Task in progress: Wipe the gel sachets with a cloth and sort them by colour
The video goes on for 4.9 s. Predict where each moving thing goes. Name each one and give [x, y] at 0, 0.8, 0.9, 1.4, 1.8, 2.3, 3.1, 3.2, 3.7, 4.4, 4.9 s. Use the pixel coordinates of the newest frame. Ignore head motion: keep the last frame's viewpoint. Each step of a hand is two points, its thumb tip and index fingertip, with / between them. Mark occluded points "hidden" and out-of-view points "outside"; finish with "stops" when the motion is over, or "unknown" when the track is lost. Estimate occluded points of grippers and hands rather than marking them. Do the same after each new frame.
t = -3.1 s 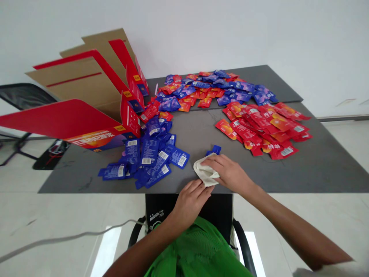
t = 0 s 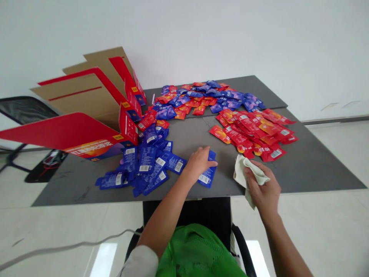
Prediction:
white cloth: [248, 175] [245, 175] [244, 170] [210, 165] [206, 181] [221, 147] [251, 165] [256, 173] stops
blue gel sachet: [208, 170] [214, 173] [212, 174] [202, 168] [202, 168] [202, 168] [208, 170] [210, 169] [214, 164] [180, 180] [143, 151]
left hand: [216, 163]/[211, 151] [209, 205]/[212, 191] [212, 207]/[214, 194] [212, 202]/[216, 195] [213, 201]/[216, 195] [212, 200]/[217, 195] [219, 185]/[212, 169] [221, 182]/[210, 165] [218, 172]/[216, 174] [178, 166]/[178, 181] [138, 145]/[141, 156]
right hand: [246, 171]/[250, 163] [243, 168]/[246, 161] [241, 165]/[244, 157] [214, 167]/[206, 158] [213, 178]/[204, 167] [222, 150]/[219, 138] [248, 162]/[253, 152] [252, 168]/[258, 159] [255, 168]/[262, 160] [254, 168]/[259, 161] [253, 168]/[257, 163]

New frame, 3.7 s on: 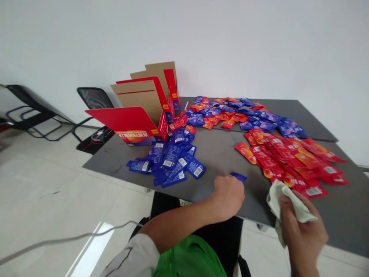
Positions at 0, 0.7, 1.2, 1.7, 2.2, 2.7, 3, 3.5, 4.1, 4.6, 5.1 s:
blue gel sachet: [238, 178] [203, 182] [173, 148] stops
blue gel sachet: [195, 121] [195, 121] [195, 121] [195, 121] [195, 121] [195, 121] [195, 121] hidden hidden [201, 116] [234, 178]
left hand: [237, 189]/[234, 190] [201, 170]/[197, 184] [169, 142]/[169, 152] [170, 146]/[169, 156] [171, 147]/[169, 154] [214, 154]/[206, 163] [231, 139]/[228, 138] [208, 120]/[204, 114] unknown
right hand: [283, 197]/[293, 193] [281, 197]/[288, 192] [281, 197]/[285, 194] [280, 199]/[286, 193] [280, 197]/[286, 193] [280, 198]/[286, 193] [279, 198]/[284, 193] [280, 200]/[284, 194] [280, 201]/[283, 193] [280, 199]/[284, 193] [281, 198]/[287, 192]

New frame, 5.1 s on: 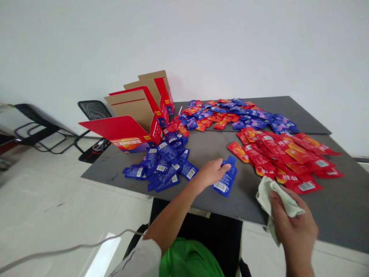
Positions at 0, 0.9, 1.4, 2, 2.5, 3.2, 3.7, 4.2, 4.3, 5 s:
white cloth: [275, 200] [274, 201] [233, 180] [229, 167] [230, 161] [231, 159] [227, 164] [222, 183] [225, 173] [224, 177]
left hand: [230, 166]/[225, 171] [230, 228]/[230, 208] [224, 219]/[225, 202] stops
right hand: [272, 195]/[280, 189] [271, 194]/[278, 188] [234, 183]/[231, 171] [232, 170]/[227, 157] [233, 162]/[229, 152] [235, 161]/[230, 148] [230, 166]/[226, 157] [226, 185]/[218, 173] [228, 176]/[222, 165] [226, 179]/[221, 168]

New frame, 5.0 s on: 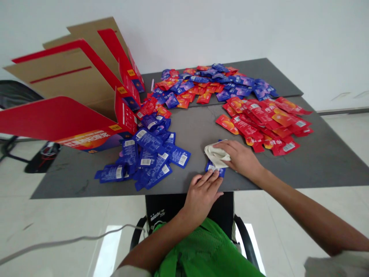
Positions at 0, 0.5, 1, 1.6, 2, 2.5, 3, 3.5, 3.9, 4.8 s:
white cloth: [217, 155] [256, 154] [264, 167] [264, 165] [262, 161] [221, 156] [219, 176] [227, 151] [220, 148] [237, 136]
blue gel sachet: [216, 165] [219, 158] [219, 161] [232, 163] [227, 165] stops
left hand: [222, 192]/[222, 180] [223, 168]/[219, 157] [222, 150]/[216, 142] [224, 169]/[234, 171] [226, 202]/[228, 189] [223, 199]/[229, 194] [224, 197]/[229, 194] [224, 196]/[229, 195] [223, 195]/[229, 195] [230, 194]/[231, 189]
right hand: [220, 157]/[213, 147] [255, 151]/[259, 139] [263, 160]/[267, 152] [264, 160]/[268, 152] [260, 155]/[263, 147] [225, 160]/[216, 150] [226, 177]/[214, 170] [231, 153]/[223, 140] [225, 150]/[218, 141] [238, 136]/[238, 123]

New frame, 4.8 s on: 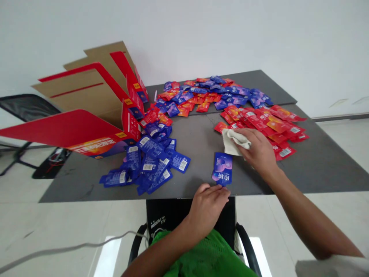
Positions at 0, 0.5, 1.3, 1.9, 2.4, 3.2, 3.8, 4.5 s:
white cloth: [234, 142] [261, 168] stops
blue gel sachet: [222, 168] [223, 161] [219, 159] [165, 160] [147, 138] [151, 132] [154, 131] [154, 131]
left hand: [229, 198]/[230, 193] [241, 176]/[227, 162] [218, 160]/[214, 166] [160, 151]/[163, 164] [144, 130]/[146, 142] [144, 130]/[147, 142] [142, 131]/[142, 139] [232, 140]/[224, 146]
right hand: [235, 141]/[234, 129] [259, 163]/[264, 155] [260, 162]/[263, 154] [259, 161]/[262, 154] [259, 161]/[262, 155] [259, 160]/[262, 154] [262, 160]/[262, 154] [258, 161]/[261, 155]

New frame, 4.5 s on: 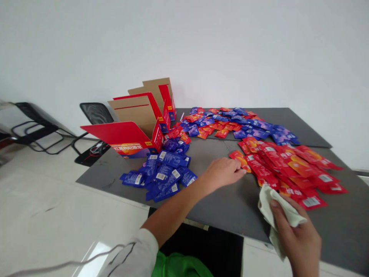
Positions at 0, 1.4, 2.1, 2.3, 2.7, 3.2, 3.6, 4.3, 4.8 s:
white cloth: [277, 210] [275, 209] [275, 211] [275, 210] [275, 209] [216, 207] [225, 174] [229, 172] [223, 181]
red gel sachet: [222, 133] hidden [230, 188] [218, 195] [219, 202] [212, 191] stops
right hand: [272, 202]/[278, 197] [272, 203]/[274, 198] [272, 201]/[278, 196] [273, 201]/[279, 196] [271, 201]/[278, 196] [223, 206]/[217, 192] [228, 177]/[223, 166] [230, 175]/[227, 164] [227, 185]/[221, 174]

